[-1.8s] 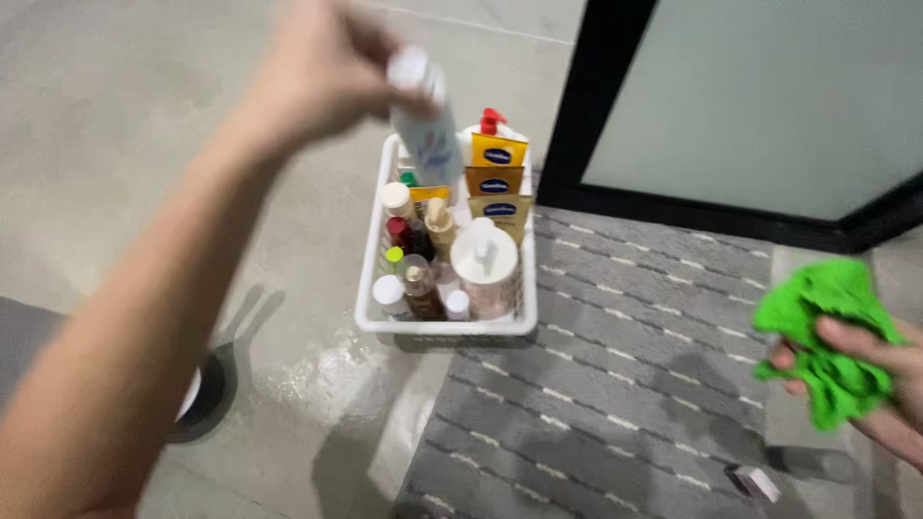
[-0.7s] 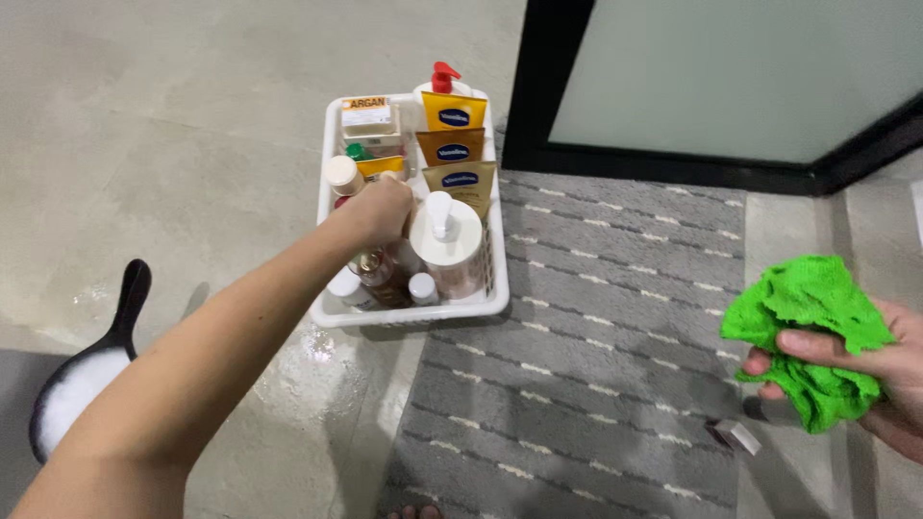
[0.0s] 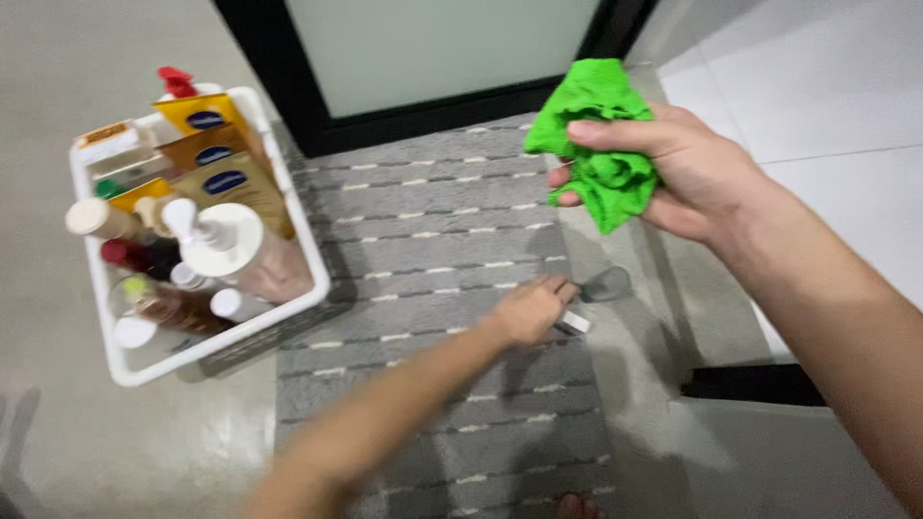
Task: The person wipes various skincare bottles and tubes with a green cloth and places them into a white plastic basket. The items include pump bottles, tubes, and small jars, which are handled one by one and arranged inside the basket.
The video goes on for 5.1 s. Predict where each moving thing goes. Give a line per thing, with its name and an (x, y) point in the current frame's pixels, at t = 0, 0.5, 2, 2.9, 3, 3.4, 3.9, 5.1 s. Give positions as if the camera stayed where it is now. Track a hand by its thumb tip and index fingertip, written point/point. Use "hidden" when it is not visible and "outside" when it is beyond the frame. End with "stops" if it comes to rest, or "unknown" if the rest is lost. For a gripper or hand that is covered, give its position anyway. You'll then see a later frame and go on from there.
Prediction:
small dark rectangular bottle with white patterned cap: (570, 321) (465, 214) (310, 164) (352, 168) (356, 173) (340, 172) (315, 129) (369, 152)
green cloth: (596, 144) (598, 128) (388, 117) (506, 13) (437, 72) (416, 143) (482, 62) (503, 70)
left hand: (550, 333)/(567, 292) (471, 248)/(466, 215) (329, 183)/(304, 147) (360, 199)/(347, 145) (367, 200)/(343, 134) (364, 197)/(252, 84) (328, 173)/(308, 97) (339, 196)/(339, 151)
right hand: (580, 129)/(562, 122) (604, 67)/(567, 81) (358, 137)/(334, 88) (465, 1)/outside (408, 88)/(391, 36) (383, 154)/(379, 138) (458, 30)/(444, 11) (466, 45)/(447, 40)

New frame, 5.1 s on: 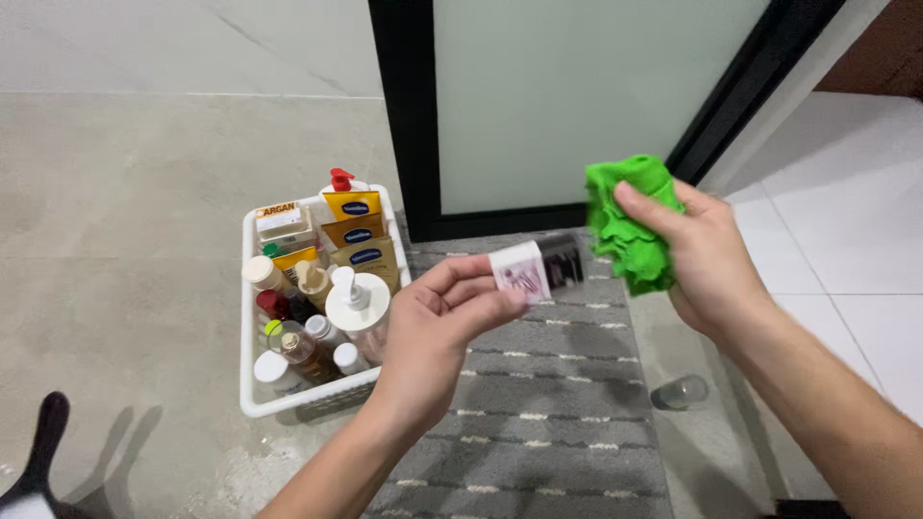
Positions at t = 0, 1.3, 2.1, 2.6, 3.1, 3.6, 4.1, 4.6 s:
small dark rectangular bottle with white patterned cap: (538, 268) hidden (476, 303) (504, 284) (406, 251) hidden hidden hidden
green cloth: (633, 222) (540, 281) (547, 292) (611, 265) (597, 330) (575, 306) (573, 317) (590, 305)
left hand: (511, 295)/(507, 262) (493, 298)/(490, 272) (495, 309)/(487, 281) (494, 303)/(496, 275) (379, 261)/(384, 255) (413, 341)/(414, 339) (403, 344)/(400, 342) (418, 324)/(421, 320)
right hand: (610, 204)/(591, 197) (547, 302)/(526, 263) (551, 307)/(526, 275) (595, 272)/(576, 243) (579, 337)/(563, 314) (563, 318)/(547, 297) (553, 331)/(538, 309) (567, 318)/(556, 293)

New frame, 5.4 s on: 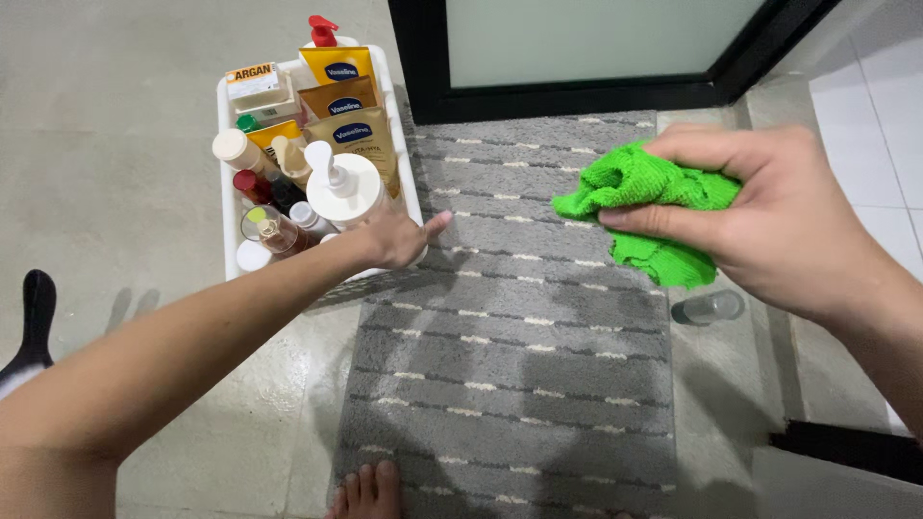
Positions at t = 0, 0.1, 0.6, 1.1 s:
green cloth: (649, 211) (646, 213) (621, 220) (634, 200)
left hand: (451, 216)/(426, 234) (448, 207)/(424, 222) (439, 202)/(418, 217) (455, 223)/(414, 211)
right hand: (618, 225)/(601, 189) (615, 229)/(597, 193) (594, 232)/(576, 202) (603, 216)/(587, 181)

